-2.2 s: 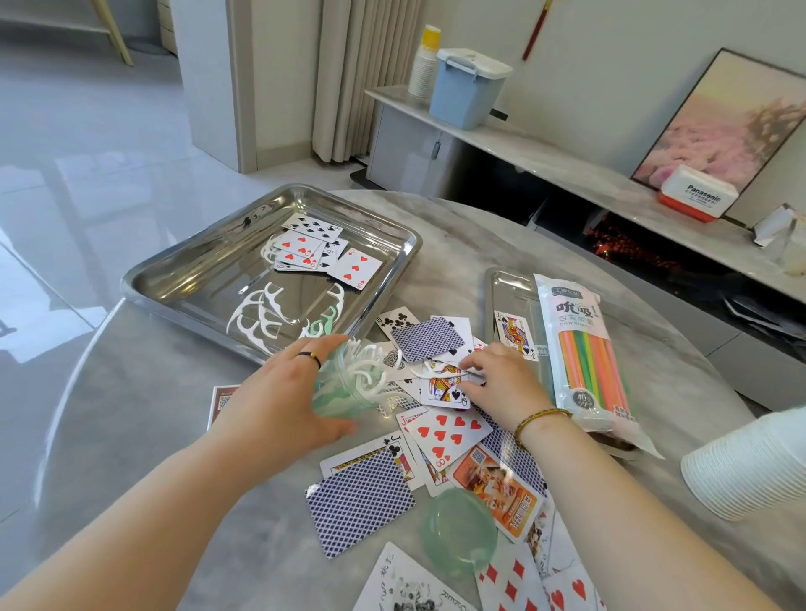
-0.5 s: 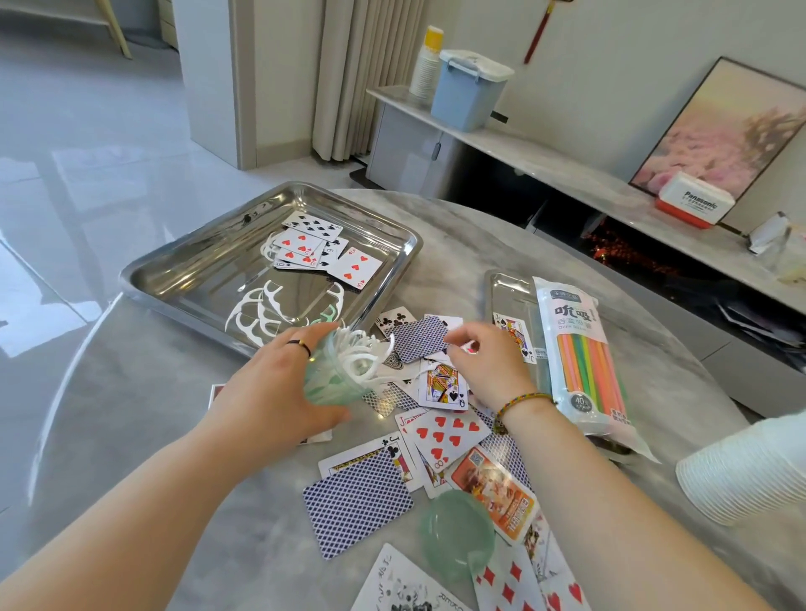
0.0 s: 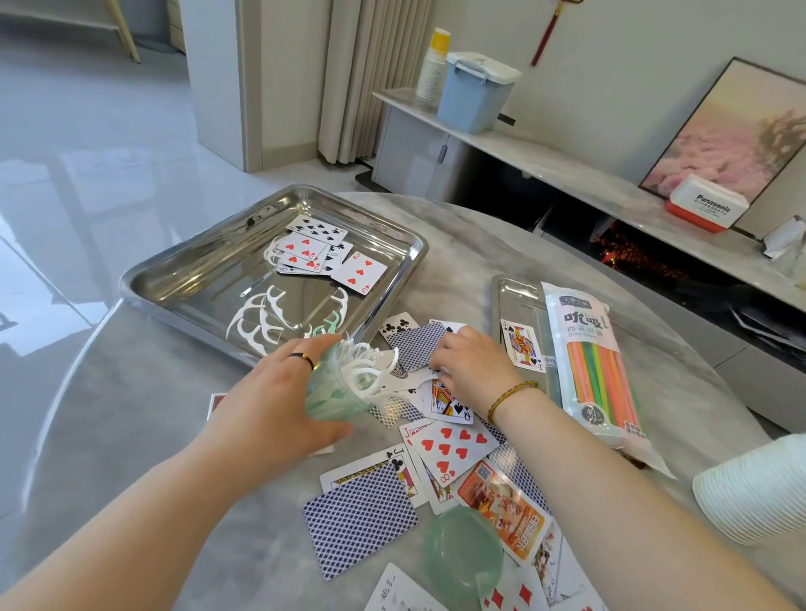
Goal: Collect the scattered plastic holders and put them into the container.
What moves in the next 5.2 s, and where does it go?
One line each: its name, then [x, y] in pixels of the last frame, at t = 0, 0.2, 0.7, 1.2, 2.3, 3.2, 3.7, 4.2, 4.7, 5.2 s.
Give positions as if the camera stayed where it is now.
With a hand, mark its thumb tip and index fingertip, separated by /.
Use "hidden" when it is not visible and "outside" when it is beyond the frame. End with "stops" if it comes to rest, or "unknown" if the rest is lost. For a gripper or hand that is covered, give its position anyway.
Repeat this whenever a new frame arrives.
translucent green container: [340, 385] [340, 386] [343, 392] [362, 411] [384, 445] [382, 444] [394, 448] [398, 447] [408, 487] [400, 505]
white floss pick: [439, 359] [436, 355] [426, 342] [385, 368] hidden hidden hidden hidden hidden hidden
white floss pick: hidden hidden hidden hidden [515, 455] [500, 457] [494, 428] [433, 425] hidden hidden
eight of diamonds card: [514, 592] [514, 592] [514, 592] [514, 592] [514, 592] [514, 592] [514, 592] [514, 592] [514, 592] outside
left hand: [359, 415]/[348, 315] [360, 413]/[349, 314] [361, 420]/[354, 321] [386, 443]/[382, 334] [406, 488]/[406, 373] [403, 487]/[407, 370] [412, 489]/[413, 371] [416, 496]/[415, 377] [426, 539]/[429, 415] [424, 566]/[418, 429]
right hand: [432, 358]/[420, 354] [430, 364]/[427, 360] [425, 340]/[430, 349] [373, 357]/[388, 348] [489, 497]/[482, 453] [492, 466]/[510, 476] [503, 415]/[510, 429] [435, 411]/[419, 415] outside outside/[521, 578]

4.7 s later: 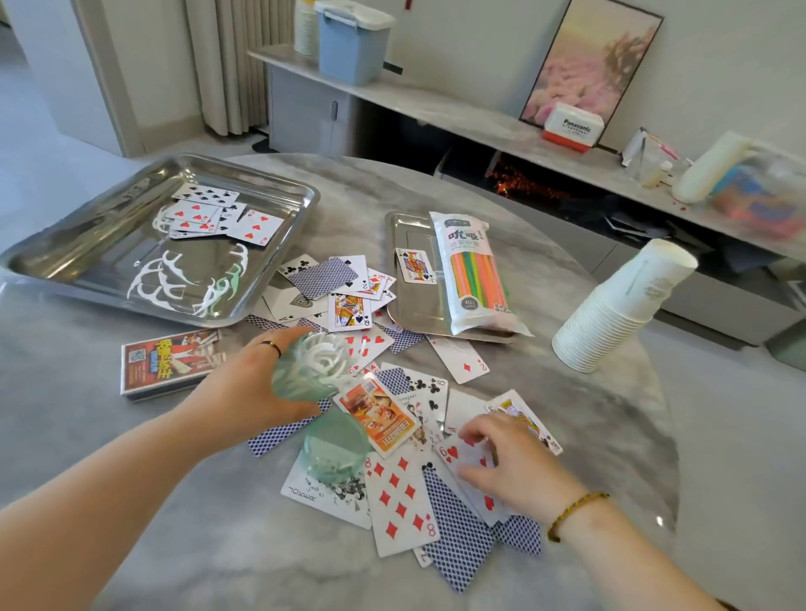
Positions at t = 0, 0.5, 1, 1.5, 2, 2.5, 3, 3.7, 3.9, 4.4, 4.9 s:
translucent green container: [306, 370] [298, 381] [286, 368] [194, 303] [184, 294] [92, 253] [60, 251] [78, 261] [95, 263] [134, 274] [121, 271]
large steel tray: [170, 239] [170, 239] [170, 239] [170, 239] [170, 239] [181, 234] [198, 244] [193, 249] stops
white floss pick: hidden hidden hidden hidden hidden hidden [191, 265] [179, 276] [188, 272] [156, 163] hidden
eight of diamonds card: [401, 499] [392, 501] [369, 500] [369, 500] hidden hidden hidden hidden hidden hidden hidden
six of hearts card: [471, 476] [441, 445] [430, 449] [429, 458] hidden hidden hidden hidden hidden hidden hidden
queen of spades card: [349, 311] [349, 311] [349, 311] [350, 309] [305, 297] [317, 266] stops
blue-backed playing card: [322, 277] [322, 277] [322, 277] [322, 277] [291, 268] [281, 229] stops
blue-backed playing card: [456, 535] [436, 566] [422, 559] hidden hidden hidden hidden hidden hidden hidden hidden
left hand: [325, 402]/[316, 316] [323, 417]/[305, 325] [315, 402]/[292, 318] [235, 324]/[186, 259] [225, 318]/[175, 257] [180, 273]/[97, 220] [119, 270]/[64, 213] [119, 273]/[57, 216] [137, 276]/[78, 220] [166, 283]/[117, 222] [154, 282]/[96, 219]
right hand: [449, 462]/[443, 437] [414, 481]/[409, 418] [429, 445]/[433, 394] [343, 326]/[354, 286] [296, 305]/[294, 279] [196, 314]/[201, 310] [271, 307]/[282, 322] [208, 300]/[218, 305] [222, 293]/[209, 287] [176, 195]/[188, 187] [201, 228]/[198, 229]

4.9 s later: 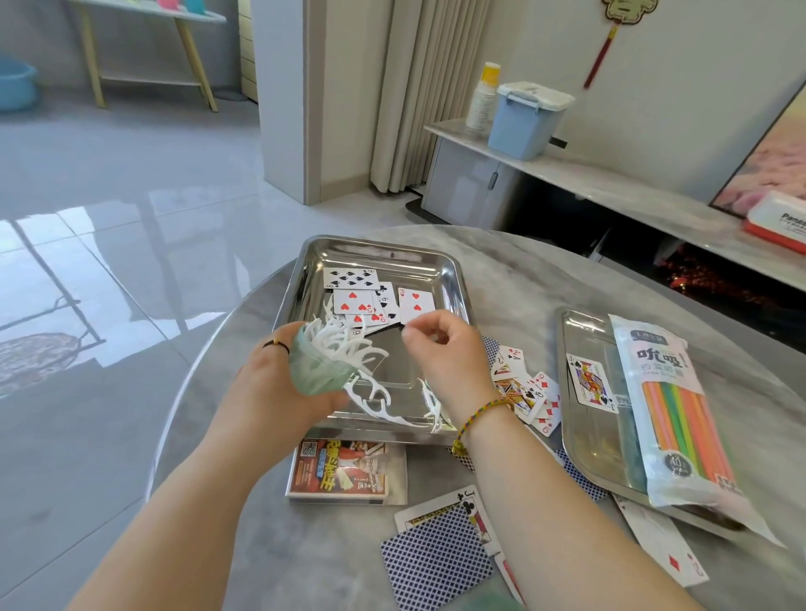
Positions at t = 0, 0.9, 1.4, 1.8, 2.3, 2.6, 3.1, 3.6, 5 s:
translucent green container: [321, 364] [313, 359] [334, 372] [331, 368] [314, 357] [305, 350] [281, 340] [276, 338] [351, 378]
white floss pick: [393, 418] [381, 396] [411, 327] [337, 346] hidden hidden hidden hidden hidden
white floss pick: hidden hidden [377, 388] [377, 388] [377, 389] [373, 390] [333, 383] [322, 382] [374, 379]
left hand: [348, 382]/[312, 307] [338, 379]/[303, 311] [353, 389]/[324, 314] [357, 386]/[336, 321] [335, 375]/[299, 308] [335, 369]/[294, 301] [316, 359]/[275, 303] [307, 357]/[270, 299] [369, 405]/[346, 321]
right hand: [398, 328]/[399, 332] [395, 414]/[388, 412] [400, 339]/[405, 327] [332, 345]/[335, 347] [392, 372]/[382, 370] [387, 386]/[390, 381] [345, 375]/[347, 377] [347, 390]/[343, 385] [353, 343]/[358, 342]

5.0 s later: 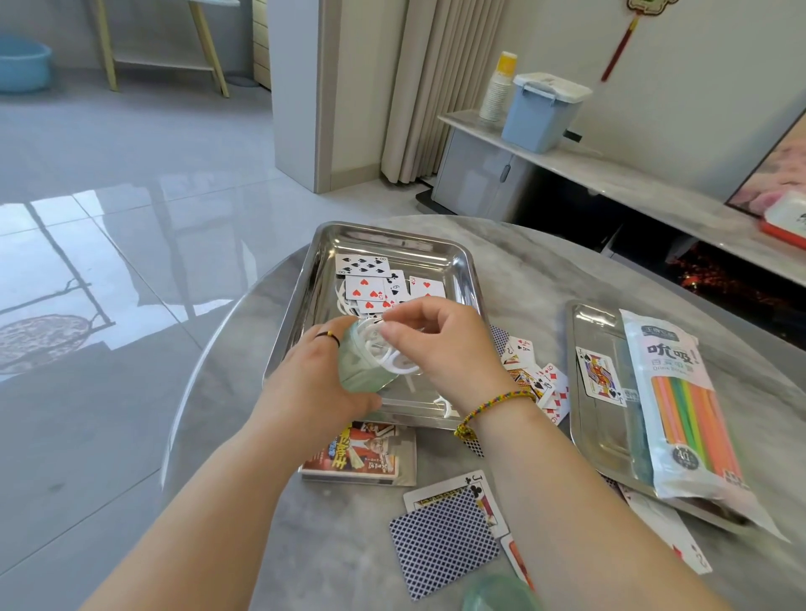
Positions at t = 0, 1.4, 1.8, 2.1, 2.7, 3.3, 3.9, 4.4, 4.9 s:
translucent green container: [365, 360] [349, 353] [353, 358] [361, 361] [365, 360] [352, 355] [364, 362] [365, 364] [358, 357]
white floss pick: hidden [420, 388] [443, 343] [418, 309] [385, 330] hidden hidden hidden hidden
green floss pick: hidden hidden [426, 381] [426, 381] [426, 381] [415, 376] [447, 316] [382, 339] hidden
left hand: [383, 387]/[362, 305] [369, 375]/[343, 302] [374, 381]/[348, 306] [381, 385]/[356, 310] [387, 384]/[361, 301] [373, 379]/[344, 298] [382, 387]/[357, 304] [379, 390]/[361, 309] [376, 381]/[350, 300]
right hand: [369, 325]/[375, 323] [431, 396]/[429, 397] [438, 345]/[438, 340] [403, 307]/[414, 323] [361, 335]/[384, 351] [429, 380]/[425, 391] [427, 325]/[436, 314] [379, 324]/[385, 331] [443, 369]/[441, 359]

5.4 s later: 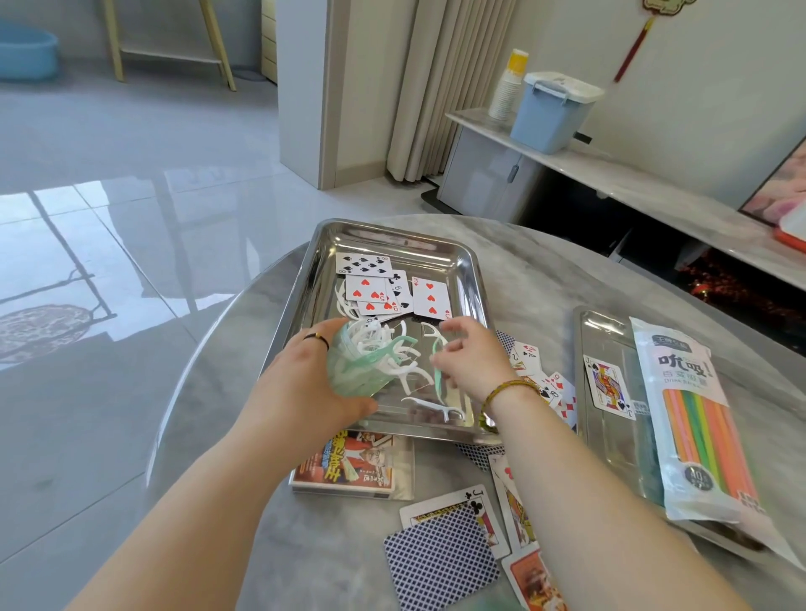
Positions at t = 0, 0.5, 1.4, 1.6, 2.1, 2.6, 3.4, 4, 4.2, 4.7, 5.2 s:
translucent green container: [360, 365] [363, 366] [360, 367] [354, 366] [358, 367] [357, 367] [360, 364] [354, 362] [355, 361] [366, 368] [380, 376]
green floss pick: [438, 372] [415, 323] hidden hidden hidden hidden hidden hidden hidden hidden hidden
white floss pick: [433, 335] [433, 335] [433, 335] [433, 335] [425, 338] [434, 322] [380, 333] hidden hidden hidden hidden
white floss pick: [435, 407] [435, 407] [435, 407] [435, 407] [435, 407] [435, 407] [435, 407] [421, 405] [421, 406] [458, 330] [412, 354]
left hand: [379, 390]/[354, 305] [385, 394]/[361, 313] [385, 396]/[363, 318] [378, 388]/[355, 311] [382, 387]/[348, 304] [382, 388]/[352, 309] [385, 389]/[357, 311] [381, 384]/[344, 303] [382, 383]/[345, 302] [392, 396]/[355, 315] [407, 404]/[379, 318]
right hand: [433, 356]/[431, 329] [405, 315]/[417, 315] [388, 341]/[384, 340] [456, 327]/[446, 329] [442, 340]/[437, 342] [429, 322]/[431, 315] [370, 319]/[375, 311] [429, 413]/[433, 406] [431, 411]/[436, 414] [445, 327]/[454, 327] [382, 350]/[380, 350]

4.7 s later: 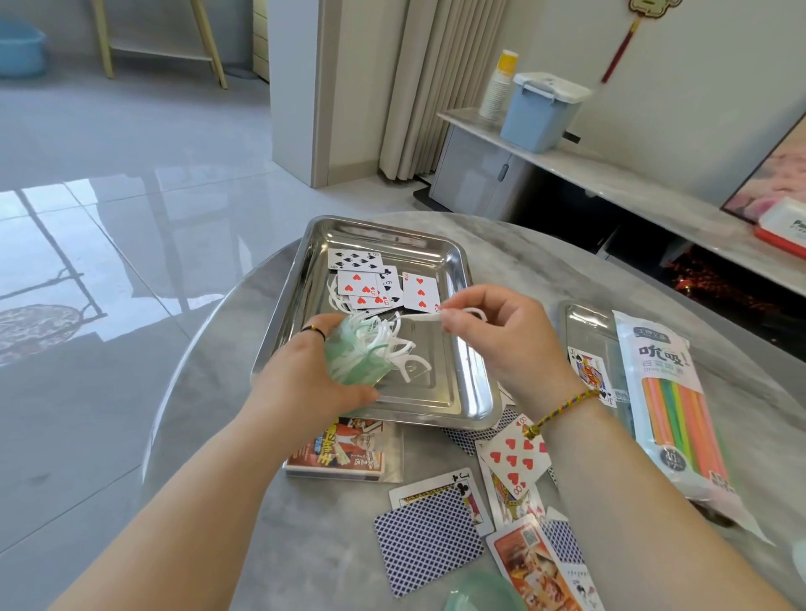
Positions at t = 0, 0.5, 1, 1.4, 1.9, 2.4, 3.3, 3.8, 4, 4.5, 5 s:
translucent green container: [356, 357] [369, 364] [402, 391] [408, 405] [442, 428] [540, 538] outside outside outside outside outside
translucent green lid: [481, 593] [481, 593] [481, 593] [481, 593] [481, 593] [569, 570] [575, 559] [622, 558] [608, 566] [573, 569] [567, 572]
white floss pick: [441, 315] [398, 339] hidden hidden hidden hidden hidden hidden hidden hidden hidden
left hand: [381, 382]/[345, 306] [396, 389]/[369, 309] [433, 435]/[417, 363] [446, 448]/[432, 389] [469, 471]/[452, 388] outside/[544, 472] outside/[585, 586] outside/[595, 555] outside/[606, 569] outside/[590, 580] outside/[595, 580]
right hand: [430, 315]/[438, 314] [371, 337]/[369, 337] [415, 340]/[397, 317] [427, 376]/[400, 345] [503, 595]/[509, 486] outside/[587, 545] outside/[622, 533] outside/[665, 528] outside/[650, 529] outside/[615, 546] outside/[600, 544]

